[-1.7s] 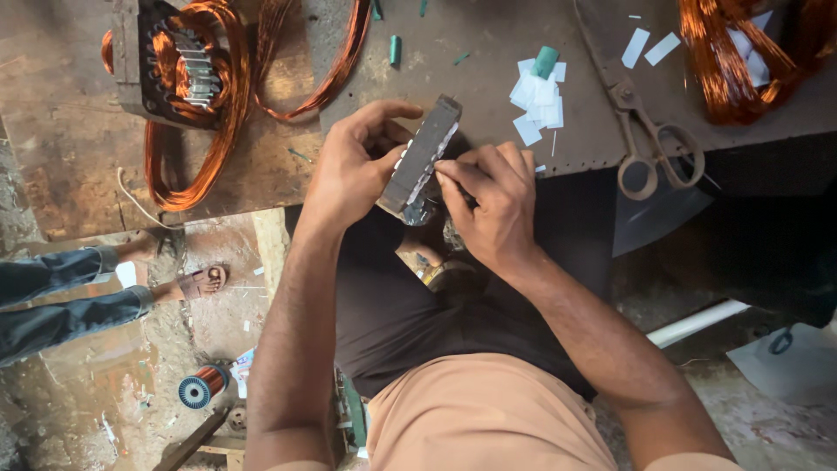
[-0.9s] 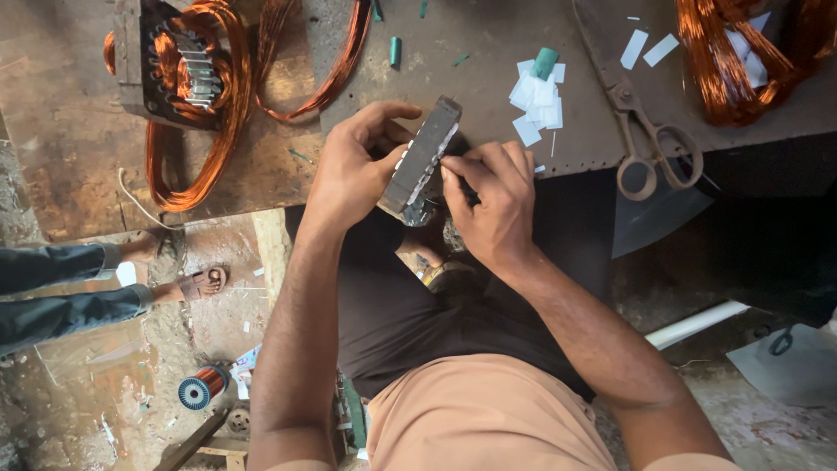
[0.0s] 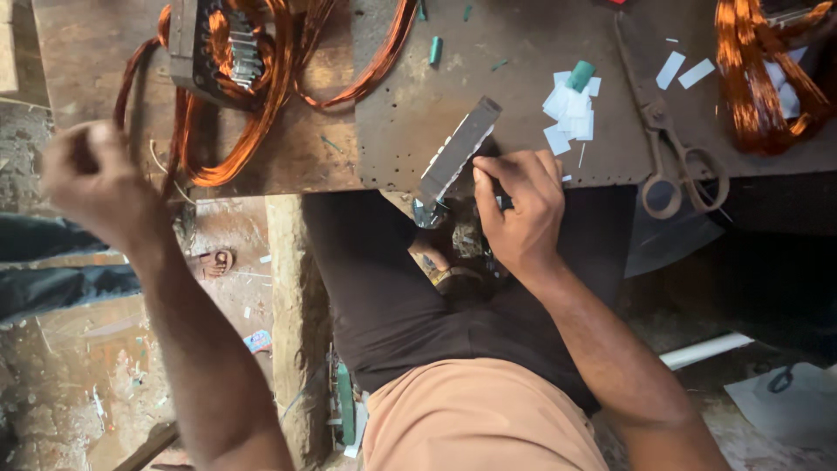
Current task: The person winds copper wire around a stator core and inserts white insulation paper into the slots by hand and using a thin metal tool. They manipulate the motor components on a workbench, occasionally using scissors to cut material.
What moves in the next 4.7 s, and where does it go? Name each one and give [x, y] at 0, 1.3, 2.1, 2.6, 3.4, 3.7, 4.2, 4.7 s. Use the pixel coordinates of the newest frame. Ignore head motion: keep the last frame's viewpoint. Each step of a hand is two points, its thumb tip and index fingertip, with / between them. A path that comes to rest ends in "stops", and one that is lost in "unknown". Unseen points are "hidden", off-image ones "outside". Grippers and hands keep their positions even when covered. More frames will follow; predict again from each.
small copper wire coil: [144, 98] [438, 291] [480, 278] [486, 260] [490, 260] [485, 256] [529, 276] [533, 220]
left hand: [93, 138]/[97, 128] [363, 287]/[396, 277] [386, 261]/[399, 278] [401, 236]/[410, 271] [414, 237]/[437, 260] [466, 287]/[470, 278] [424, 238]/[433, 229] [424, 158]/[428, 153]
right hand: [478, 172]/[479, 162] [475, 281]/[458, 274] [607, 293]/[577, 287] [620, 250]/[590, 270] [461, 293]/[464, 272] [483, 295]/[482, 280] [527, 306]/[532, 291] [517, 243]/[533, 231]

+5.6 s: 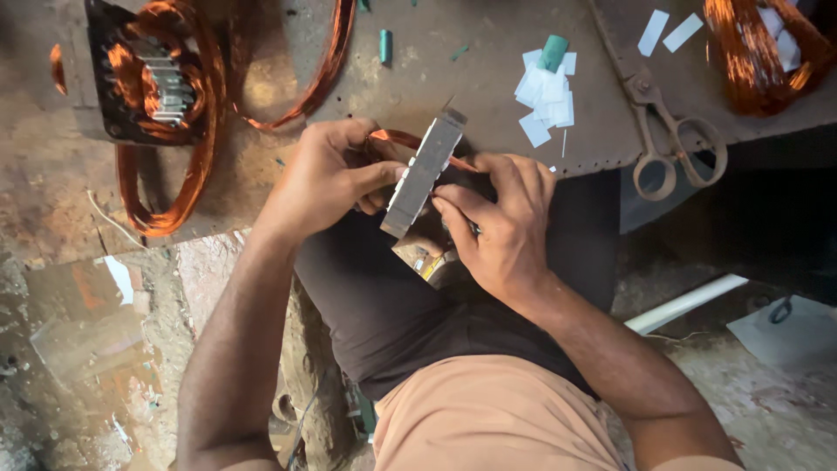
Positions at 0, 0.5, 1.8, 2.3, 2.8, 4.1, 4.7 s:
small copper wire coil: [451, 170] [449, 194] [464, 207] [456, 195] [454, 199] [449, 199] [449, 190]
rolled green insulation piece: [385, 46] [385, 46] [385, 46] [391, 44] [454, 166] hidden hidden
left hand: [402, 166]/[400, 161] [401, 152]/[410, 128] [392, 151]/[402, 132] [325, 135]/[292, 139] [404, 151]/[410, 132] [402, 156]/[416, 136] [365, 82]/[361, 61]
right hand: [438, 204]/[442, 190] [459, 179]/[455, 167] [487, 114]/[485, 94] [408, 42]/[405, 22] [462, 181]/[470, 172] [460, 181]/[455, 160] [477, 186]/[463, 157]

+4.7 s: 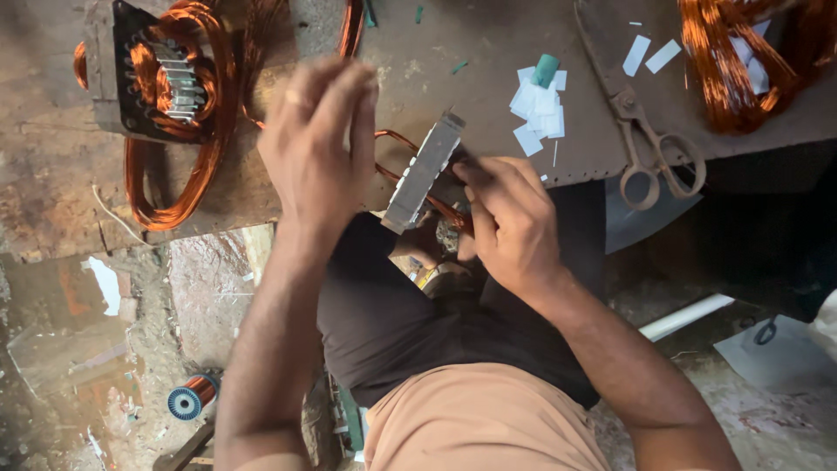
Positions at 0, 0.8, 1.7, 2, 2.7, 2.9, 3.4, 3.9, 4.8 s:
small copper wire coil: [447, 196] [449, 198] [452, 189] [452, 189] [401, 149] [401, 150] [455, 183] [464, 181] [466, 189]
narrow green insulation strip: [370, 13] hidden [451, 278] [449, 207] [440, 195] [442, 194] hidden hidden hidden
left hand: [371, 94]/[369, 75] [382, 12]/outside [441, 291]/[436, 253] [349, 190]/[354, 175] [382, 192]/[404, 175] [382, 191]/[403, 175] [384, 189]/[403, 172] [380, 189]/[403, 173] [376, 146]/[380, 114]
right hand: [474, 193]/[461, 165] [470, 190]/[470, 171] [462, 285]/[470, 266] [459, 221]/[464, 207] [444, 201]/[456, 190] [442, 201]/[456, 190] [437, 199]/[444, 189] [444, 209]/[441, 189] [560, 238]/[552, 220]

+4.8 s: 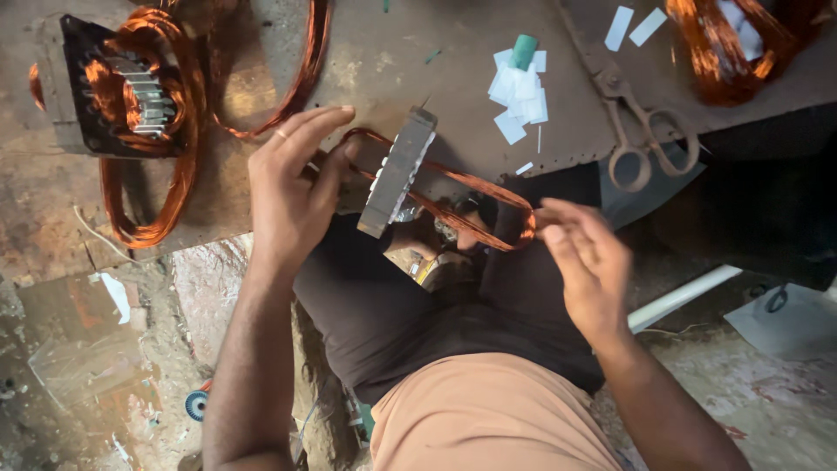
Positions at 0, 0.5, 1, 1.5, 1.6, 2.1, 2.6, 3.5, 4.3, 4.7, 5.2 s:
grey stator core with white slot liners: [398, 171] [391, 172] [394, 168] [408, 150] [408, 150] [408, 150] [408, 150] hidden hidden [403, 181] [401, 177]
small copper wire coil: [442, 191] [471, 201] [472, 205] [548, 255] [444, 172] [536, 199] [498, 203] [505, 164] [474, 175] [452, 168] [446, 169]
left hand: [348, 149]/[348, 115] [375, 155]/[377, 137] [378, 160]/[389, 142] [572, 205]/[566, 195] [600, 235]/[590, 223] [640, 166]/[632, 156] [624, 153]/[612, 150] [545, 77]/[525, 59] unknown
right hand: [549, 231]/[541, 212] [567, 232]/[554, 231] [571, 244]/[568, 225] [587, 265]/[585, 249] [592, 265]/[590, 244] [601, 234]/[600, 228] [554, 246]/[519, 232] [498, 169]/[482, 160] [422, 211]/[418, 201] [417, 209]/[412, 198] [422, 215]/[418, 200]

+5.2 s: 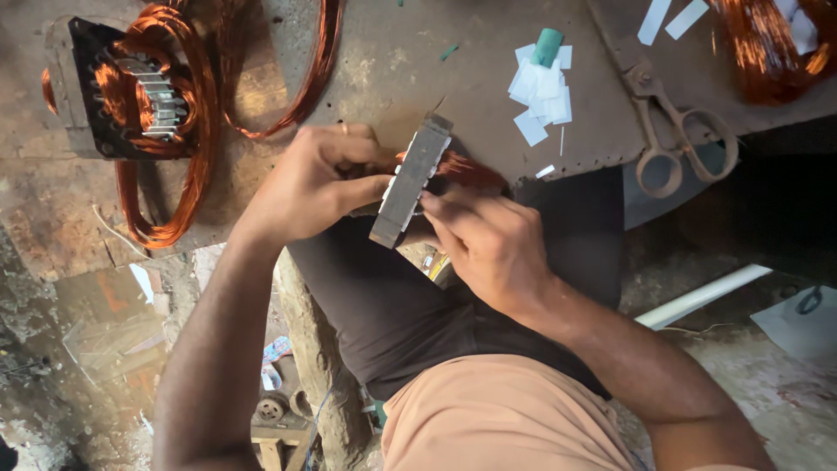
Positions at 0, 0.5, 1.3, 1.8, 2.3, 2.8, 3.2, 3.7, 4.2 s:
small copper wire coil: [458, 177] [455, 175] [456, 175] [444, 175] [436, 171] [431, 172] stops
left hand: [401, 185]/[406, 172] [393, 176]/[401, 163] [397, 185]/[397, 169] [380, 173]/[376, 170] [396, 170]/[396, 158] stops
right hand: [433, 218]/[428, 202] [428, 215]/[430, 198] [429, 213]/[430, 200] [435, 221]/[435, 202] [435, 211]/[436, 197] [441, 210]/[432, 201] [438, 237]/[419, 206] [446, 251]/[438, 208] [453, 237]/[443, 209]

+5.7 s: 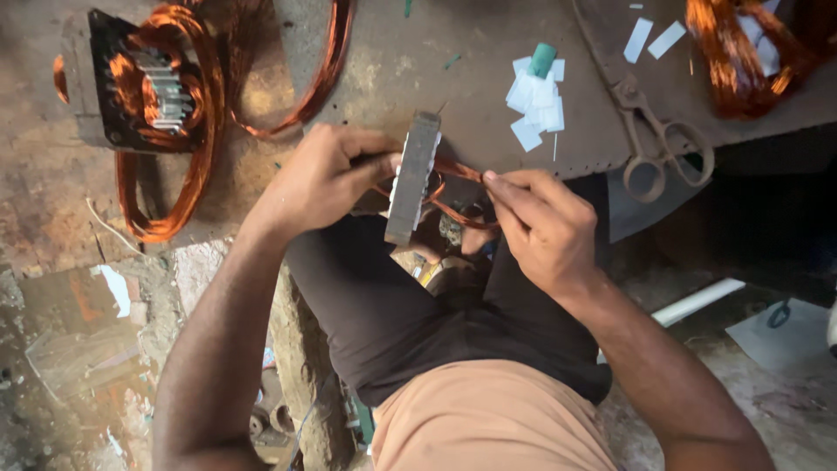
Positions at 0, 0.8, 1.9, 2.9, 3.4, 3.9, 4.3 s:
small copper wire coil: [442, 191] [439, 196] [437, 198] [450, 200] [442, 180] [438, 184] [462, 211]
left hand: [398, 161]/[402, 152] [393, 175]/[400, 149] [381, 163]/[395, 149] [388, 158]/[405, 117] [390, 174]/[393, 156] [388, 172]/[395, 157] [396, 167]/[425, 112]
right hand: [488, 186]/[486, 165] [457, 183]/[439, 158] [451, 178]/[440, 157] [501, 191]/[502, 176] [450, 218]/[438, 199] [451, 231]/[442, 213] [513, 244]/[498, 227]

